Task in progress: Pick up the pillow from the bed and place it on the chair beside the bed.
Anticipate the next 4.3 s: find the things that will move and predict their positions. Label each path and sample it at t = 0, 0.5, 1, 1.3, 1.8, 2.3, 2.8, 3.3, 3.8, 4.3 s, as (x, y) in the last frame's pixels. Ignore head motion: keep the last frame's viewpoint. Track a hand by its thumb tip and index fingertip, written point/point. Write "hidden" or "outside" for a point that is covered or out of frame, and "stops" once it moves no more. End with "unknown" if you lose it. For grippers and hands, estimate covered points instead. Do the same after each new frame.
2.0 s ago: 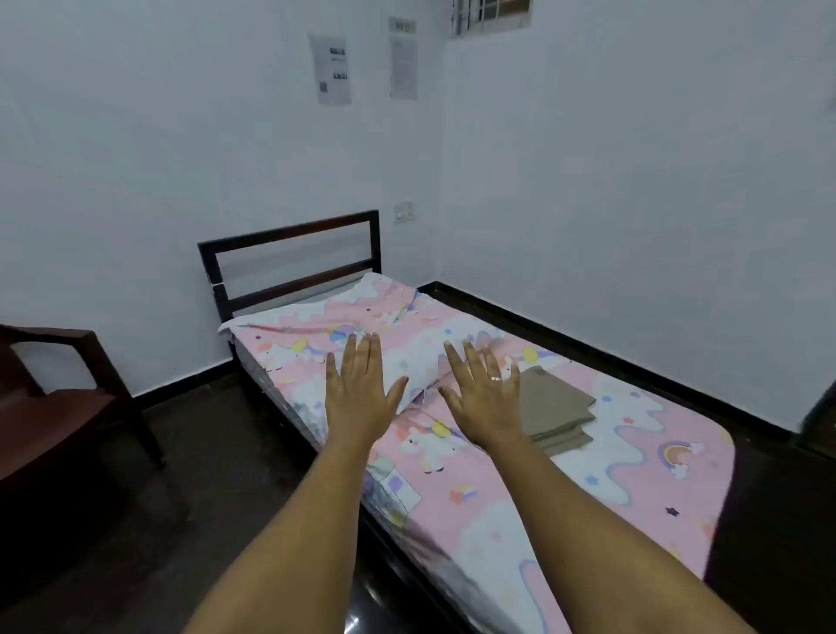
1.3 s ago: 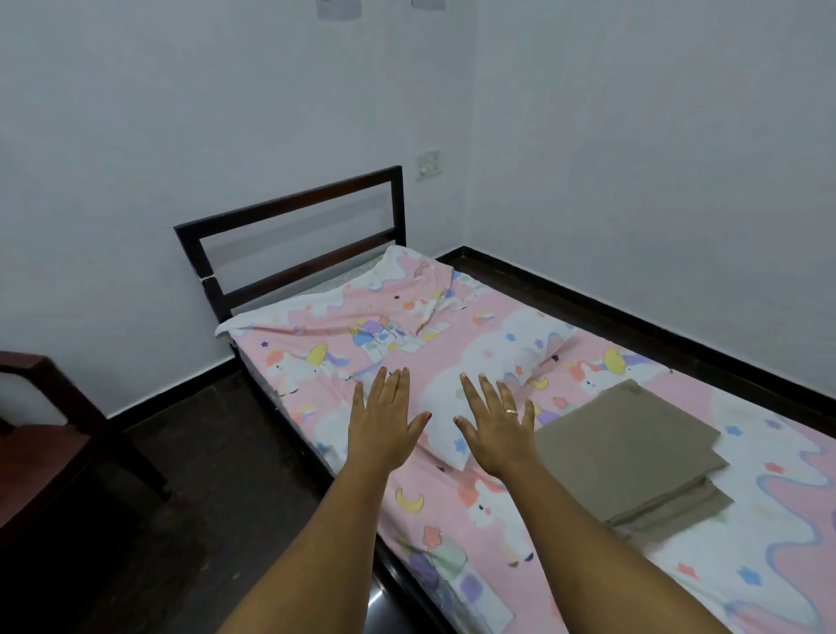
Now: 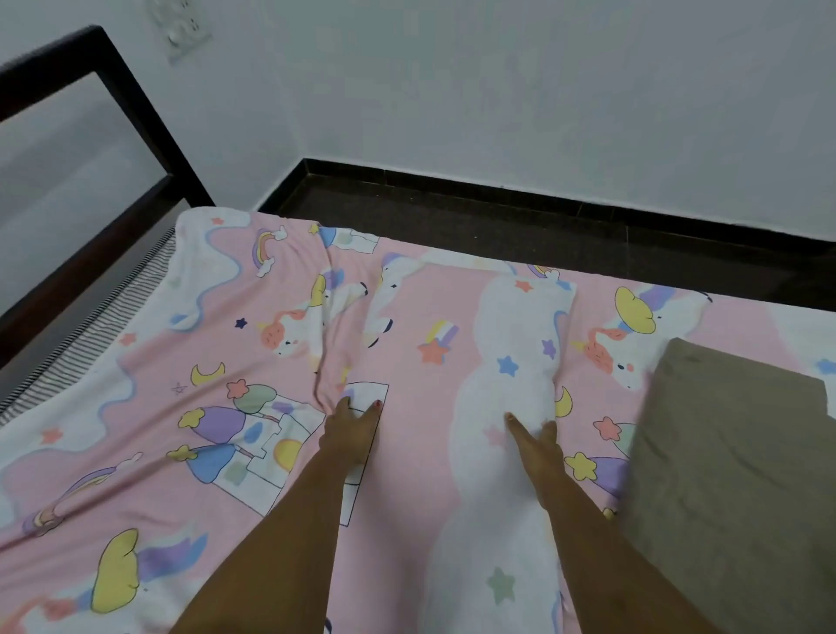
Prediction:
pink and white cartoon pillow: (451, 467) (447, 465) (392, 499) outside hidden hidden hidden hidden hidden hidden
left hand: (382, 399)/(350, 398) (386, 402)/(367, 420) (254, 422)/(236, 429) outside unknown
right hand: (508, 412)/(546, 420) (495, 404)/(516, 421) (446, 366)/(479, 360) (234, 430)/(362, 338) unknown

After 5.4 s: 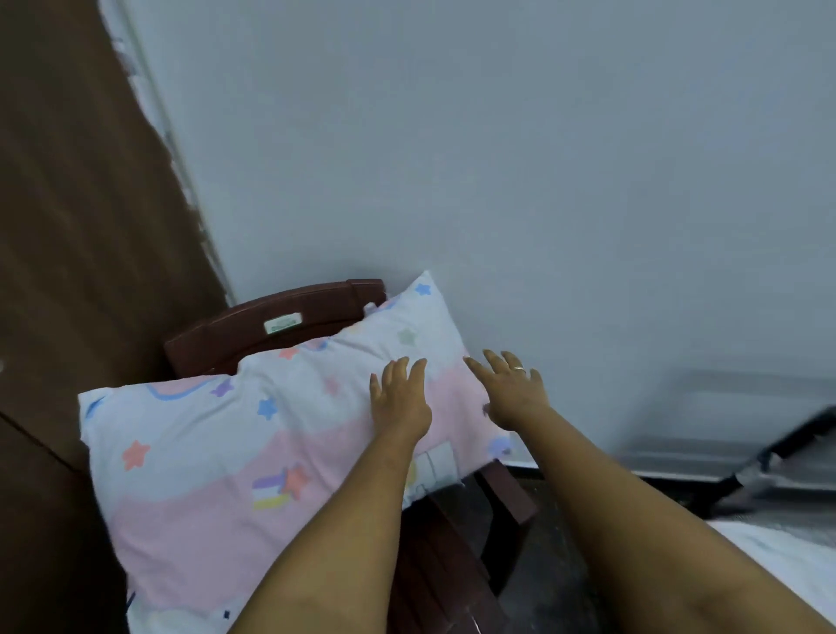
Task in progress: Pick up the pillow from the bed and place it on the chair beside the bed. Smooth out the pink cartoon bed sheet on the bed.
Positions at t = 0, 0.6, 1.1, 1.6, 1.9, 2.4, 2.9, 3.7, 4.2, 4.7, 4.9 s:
pink cartoon bed sheet: (790, 556) (790, 556) (790, 556) (790, 556) (790, 556) (790, 556) (790, 556) (790, 556) (790, 556) outside outside
left hand: (409, 397)/(419, 352) outside unknown
right hand: (493, 399)/(470, 351) outside unknown

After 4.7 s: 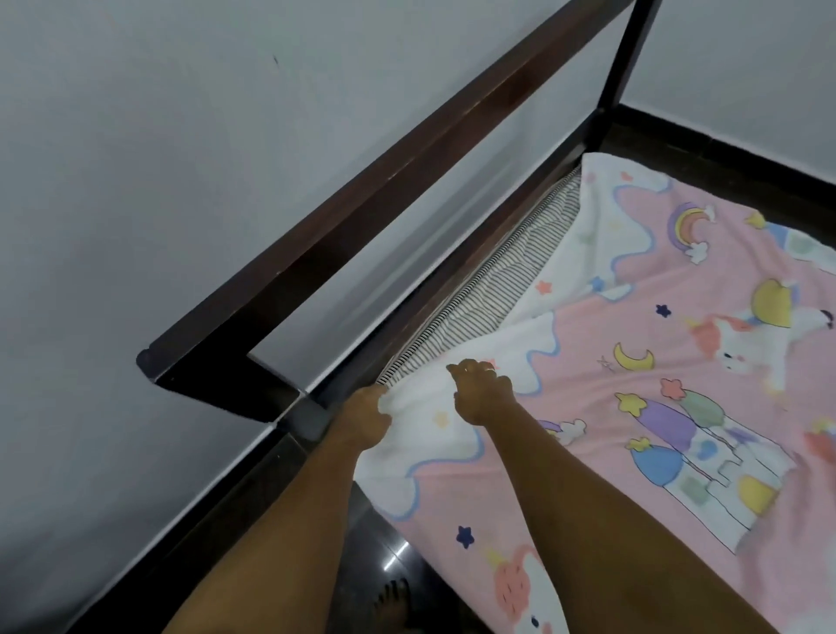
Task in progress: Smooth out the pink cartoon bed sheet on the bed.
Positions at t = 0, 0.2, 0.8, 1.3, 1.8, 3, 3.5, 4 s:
pink cartoon bed sheet: (679, 392) (646, 390) (633, 397) (618, 439) (586, 472) (570, 534) (552, 499) (548, 482)
left hand: (385, 417)/(383, 390) (387, 418)/(375, 390) (370, 422)/(369, 396) (335, 459)/(349, 424) (373, 443)/(359, 416) (339, 479)/(333, 447) (370, 431)/(367, 405) (386, 421)/(381, 391)
right hand: (461, 389)/(453, 364) (447, 372)/(430, 340) (389, 384)/(387, 385) (350, 425)/(347, 419) (362, 411)/(361, 392) (353, 466)/(357, 421) (391, 396)/(382, 361) (391, 371)/(393, 351)

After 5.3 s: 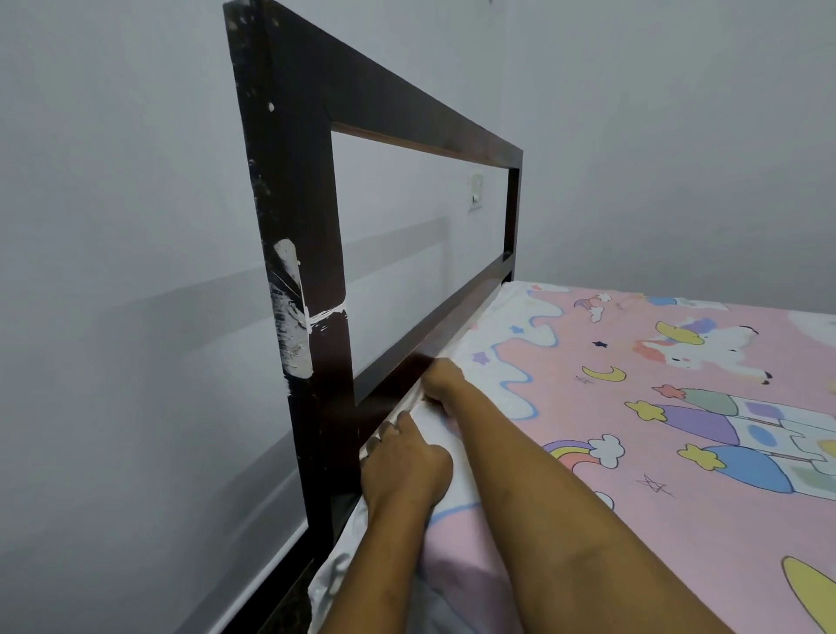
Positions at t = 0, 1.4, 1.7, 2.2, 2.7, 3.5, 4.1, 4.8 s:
pink cartoon bed sheet: (679, 431) (755, 519) (769, 528) (788, 529) (798, 527) (701, 506) (691, 505) (598, 440)
left hand: (424, 444)/(402, 414) (407, 615)/(352, 613) outside outside outside outside outside (354, 564)/outside
right hand: (433, 381)/(431, 380) outside outside outside outside outside (426, 613)/(399, 624) (376, 453)/(392, 428)

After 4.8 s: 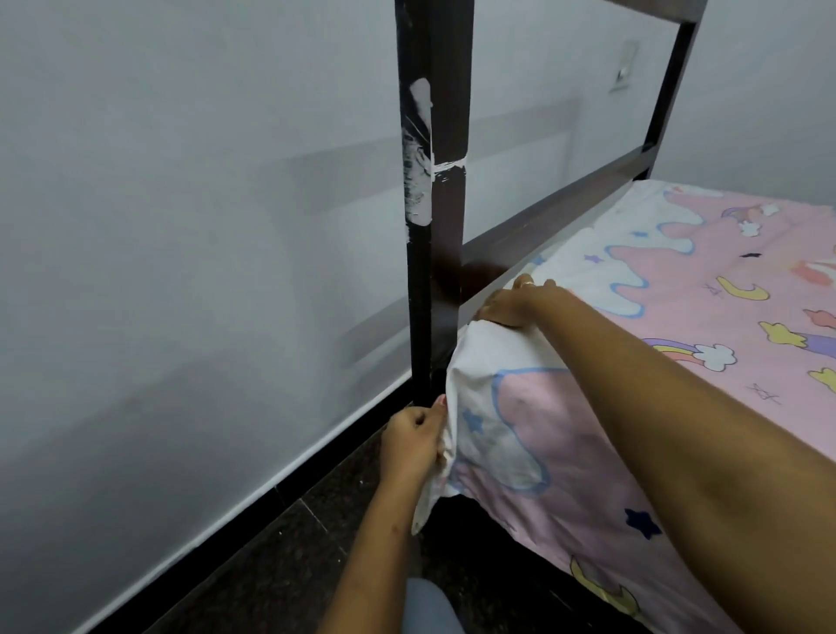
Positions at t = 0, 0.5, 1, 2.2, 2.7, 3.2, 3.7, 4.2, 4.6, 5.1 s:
pink cartoon bed sheet: (705, 340) (697, 330) (688, 333) outside outside outside outside outside outside outside
left hand: (442, 397)/(434, 442) (444, 416)/(436, 444) (421, 484)/(414, 502) outside outside outside unknown
right hand: (470, 321)/(486, 306) (467, 337)/(470, 336) (458, 340)/(464, 319) outside outside outside unknown

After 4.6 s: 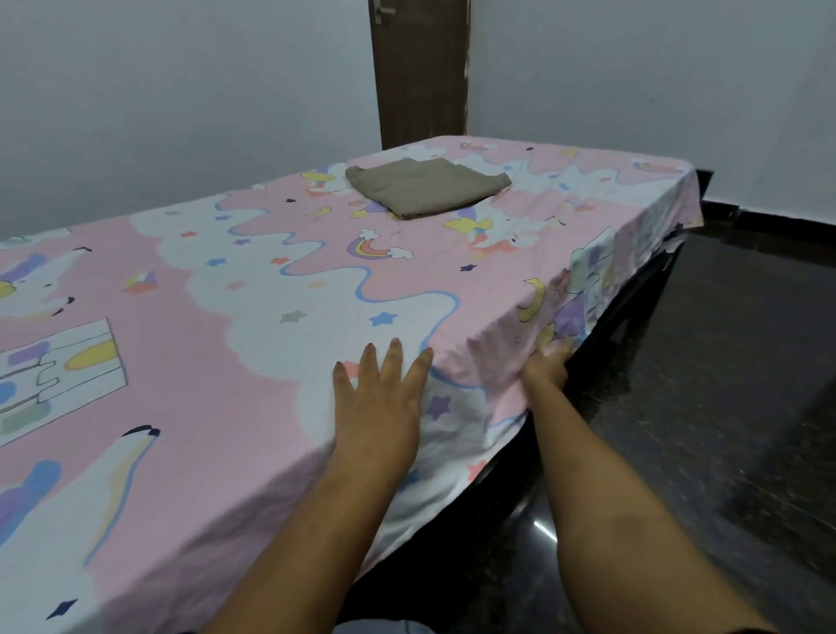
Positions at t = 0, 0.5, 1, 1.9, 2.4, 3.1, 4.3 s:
pink cartoon bed sheet: (313, 275) (316, 275) (303, 278) (294, 282) (296, 288) (268, 282) (322, 82)
left hand: (403, 406)/(422, 334) (418, 393)/(433, 330) (375, 474)/(390, 405) (341, 438)/(341, 369) (347, 442)/(342, 365) (343, 400)/(336, 347) (507, 229)/(428, 242)
right hand: (536, 345)/(564, 338) (533, 382)/(544, 358) (445, 448)/(492, 437) (478, 414)/(501, 419) (486, 400)/(505, 395) (434, 291)/(438, 294) (621, 179)/(671, 170)

